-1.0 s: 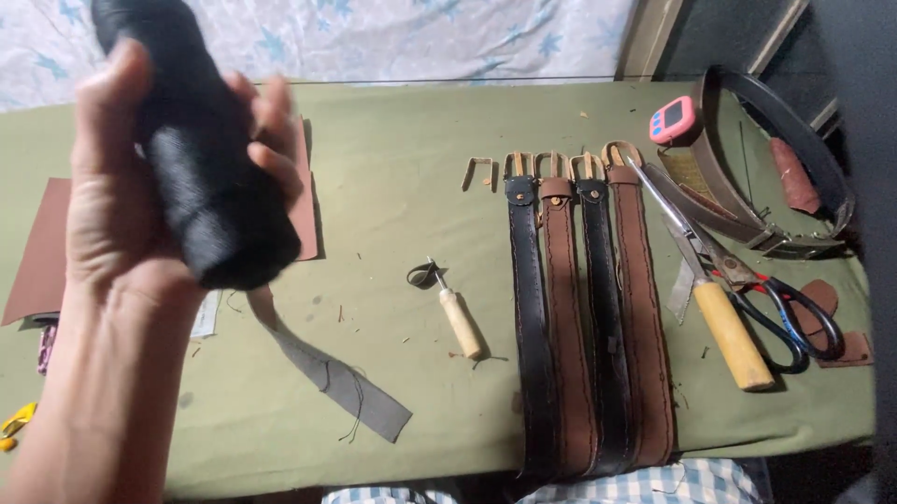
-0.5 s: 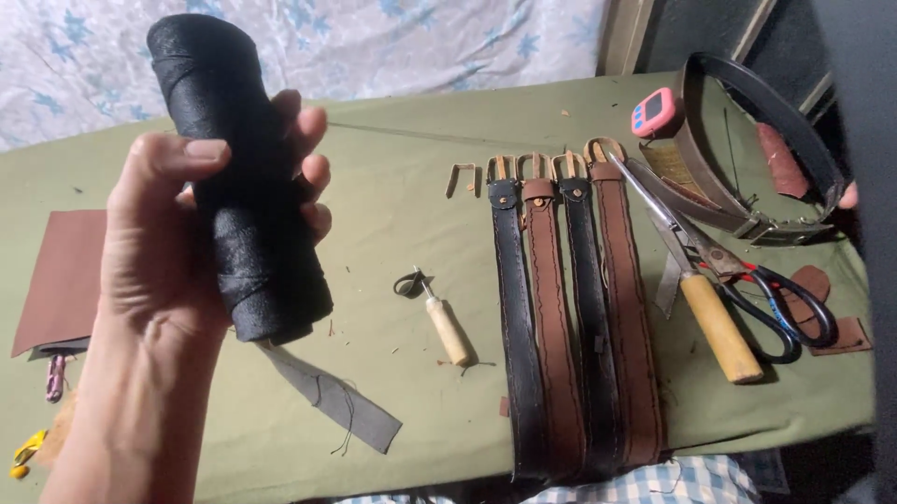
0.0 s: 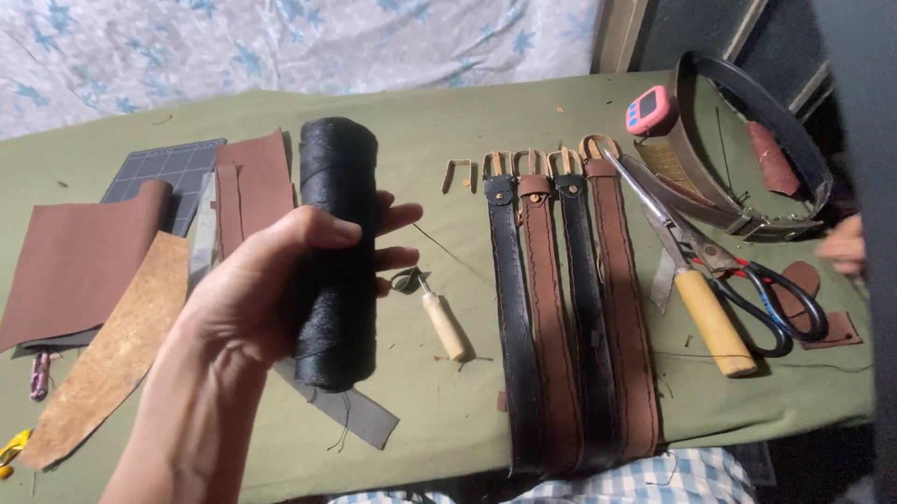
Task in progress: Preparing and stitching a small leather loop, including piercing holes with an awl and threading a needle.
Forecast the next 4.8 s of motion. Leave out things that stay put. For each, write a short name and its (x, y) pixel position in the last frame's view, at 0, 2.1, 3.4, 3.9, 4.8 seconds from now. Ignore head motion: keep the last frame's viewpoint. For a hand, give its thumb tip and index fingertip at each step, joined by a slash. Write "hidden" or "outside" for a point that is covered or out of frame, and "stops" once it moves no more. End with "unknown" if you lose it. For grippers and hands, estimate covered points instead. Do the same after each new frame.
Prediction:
black thread spool: (336, 253) (241, 285) (232, 304) (234, 313) (243, 322)
length of black thread: (455, 258) (456, 268) (335, 195) (344, 201) hidden
left hand: (350, 235)/(393, 206) (206, 265)/(309, 199) (180, 279)/(319, 205) (193, 288)/(300, 232) (209, 297)/(299, 238)

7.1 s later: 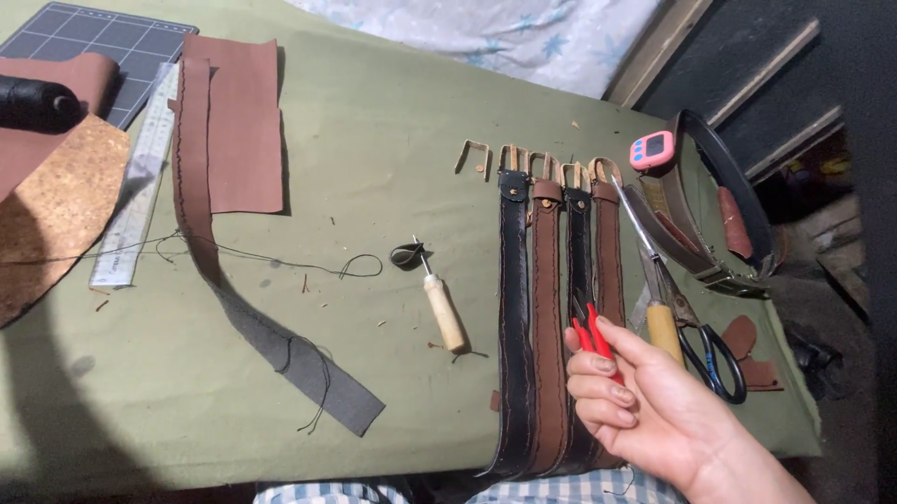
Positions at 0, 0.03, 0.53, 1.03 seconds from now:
red thread snips: (593, 336) (594, 337) (613, 322) (725, 299)
right hand: (593, 320)/(574, 338) (594, 321)/(575, 339) (614, 305)/(595, 324) (715, 300)/(722, 299)

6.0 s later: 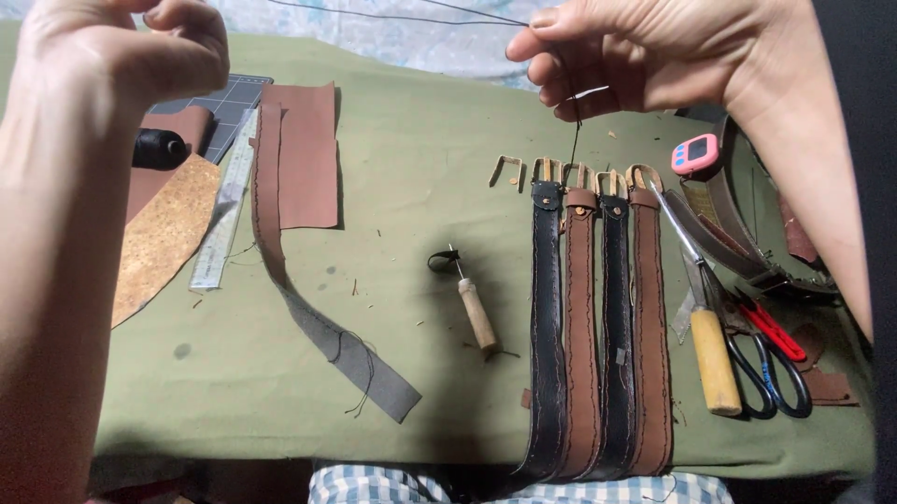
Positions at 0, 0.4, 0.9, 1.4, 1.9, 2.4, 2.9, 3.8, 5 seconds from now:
length of black thread: (413, 17) (414, 45) (422, 77) (414, 74) (410, 79) (434, 107) (438, 128) (399, 35) (413, 66)
left hand: outside/(23, 4) (215, 36)/(203, 18) (222, 83)/(231, 63) (198, 79)/(215, 42) (189, 94)/(192, 52) (215, 131)/(232, 95) (281, 176)/(279, 183) (170, 78)/(149, 56) (221, 138)/(215, 144)
right hand: (534, 35)/(521, 57) (550, 41)/(533, 64) (579, 61)/(560, 88) (573, 71)/(559, 102) (574, 81)/(560, 110) (575, 80)/(563, 109) (576, 59)/(562, 87) (594, 5)/(575, 26) (581, 16)/(563, 38)

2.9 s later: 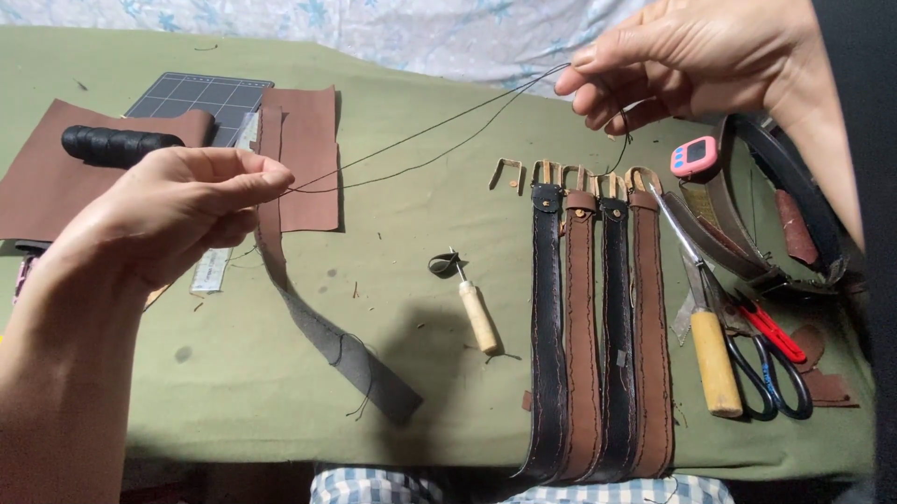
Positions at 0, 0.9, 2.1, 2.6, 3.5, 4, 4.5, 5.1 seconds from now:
length of black thread: (442, 132) (403, 41) (416, 70) (410, 62) (412, 67) (418, 107) (510, 130) (523, 127)
left hand: (286, 179)/(283, 186) (178, 83)/(157, 61) (228, 142)/(222, 147) (195, 122)/(192, 120) (173, 129)/(172, 121) (180, 148)/(187, 143) (459, 127)/(451, 93) (545, 133)/(536, 144)
right hand: (577, 64)/(563, 91) (594, 11)/(575, 31) (582, 21)/(564, 43) (577, 24)/(559, 51) (563, 39)/(546, 67) (570, 55)/(551, 82) (536, 84)/(525, 116) (541, 111)/(540, 143)

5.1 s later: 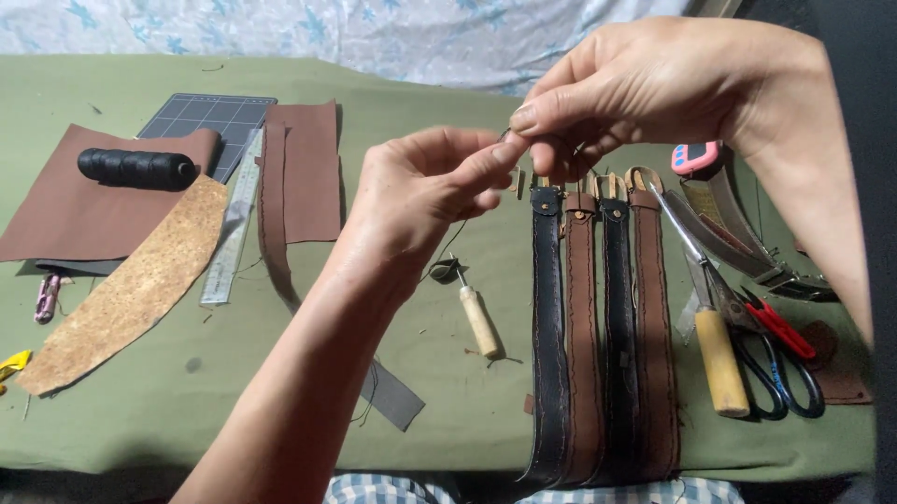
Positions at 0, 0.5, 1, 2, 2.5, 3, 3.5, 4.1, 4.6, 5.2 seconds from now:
length of black thread: (503, 139) (513, 138) (455, 136) (497, 155) (454, 181) (471, 203) (434, 260) (423, 268) (429, 275) (380, 230)
left hand: (519, 145)/(516, 155) (502, 147)/(494, 157) (441, 145)/(437, 152) (380, 239)/(389, 241) (289, 281)/(300, 288) (431, 174)/(438, 171) (422, 178)/(423, 179) (412, 180)/(412, 189) (420, 204)/(429, 204) (209, 161)/(220, 174)
right hand: (523, 122)/(524, 152) (539, 116)/(525, 155) (555, 216)/(539, 228) (634, 63)/(636, 61) (636, 55)/(638, 64) (471, 183)/(476, 195) (436, 213)/(429, 234) (432, 241)/(433, 260) (424, 231)/(429, 252) (491, 260)/(495, 271)

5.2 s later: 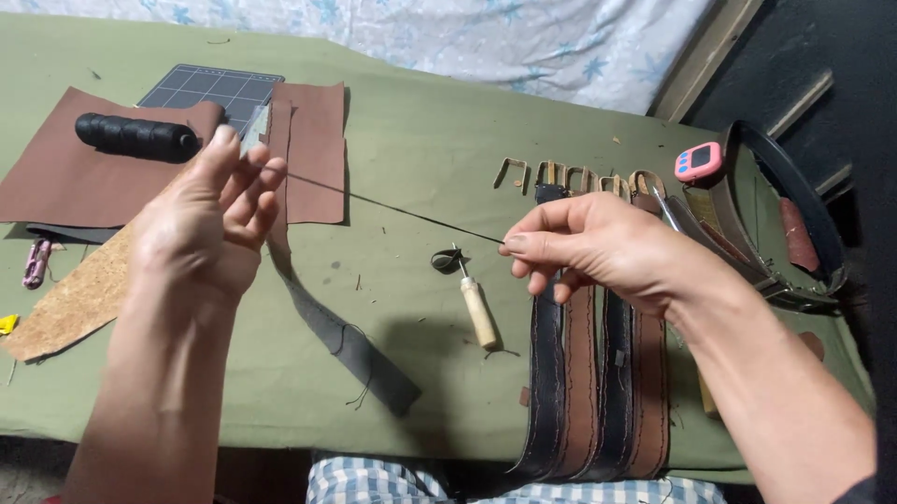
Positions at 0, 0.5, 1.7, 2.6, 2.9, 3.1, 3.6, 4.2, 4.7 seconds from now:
length of black thread: (399, 210) (405, 228) (454, 259) (417, 245) (402, 257) (412, 286) (476, 257) (462, 252) (469, 256)
left hand: (232, 128)/(241, 142) (206, 181)/(219, 200) (276, 203)/(266, 191) (226, 205)/(238, 209) (229, 232)/(252, 237) (230, 255)/(221, 255) (477, 249)/(482, 243) (459, 256)/(458, 254) (466, 264)/(466, 259)
right hand: (508, 246)/(511, 258) (548, 242)/(553, 251) (600, 304)/(601, 311) (576, 267)/(580, 272) (545, 261)/(554, 271) (524, 259)/(529, 267) (474, 263)/(472, 268) (470, 248)/(469, 254) (474, 253)/(475, 259)

